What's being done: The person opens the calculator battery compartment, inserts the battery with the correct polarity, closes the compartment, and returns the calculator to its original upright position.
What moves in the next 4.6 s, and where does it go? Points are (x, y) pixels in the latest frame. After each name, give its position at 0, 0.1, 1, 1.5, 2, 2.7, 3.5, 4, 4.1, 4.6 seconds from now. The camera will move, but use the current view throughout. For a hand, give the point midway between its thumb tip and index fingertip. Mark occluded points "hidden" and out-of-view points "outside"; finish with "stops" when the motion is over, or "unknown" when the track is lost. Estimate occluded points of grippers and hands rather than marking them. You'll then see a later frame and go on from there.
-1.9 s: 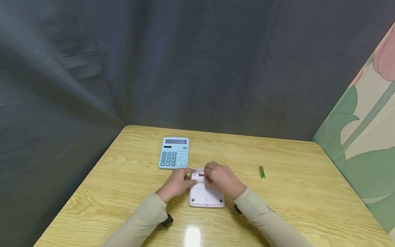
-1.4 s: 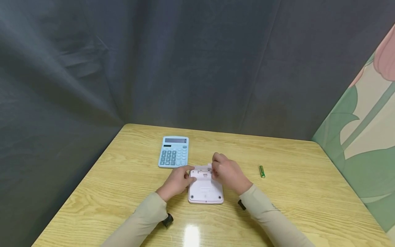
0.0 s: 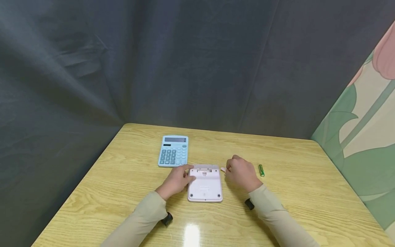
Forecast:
green battery: (261, 170) (261, 170) hidden hidden (230, 159) (205, 162) (202, 169) stops
right hand: (233, 171) (237, 168) (264, 171) (257, 166) (231, 160) (206, 163) (202, 170) stops

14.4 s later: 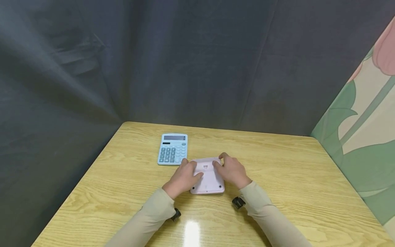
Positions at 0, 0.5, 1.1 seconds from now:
pink calculator: (207, 176) (207, 171) (198, 165)
left hand: (204, 170) (210, 163) (205, 158)
right hand: (221, 160) (220, 150) (204, 156)

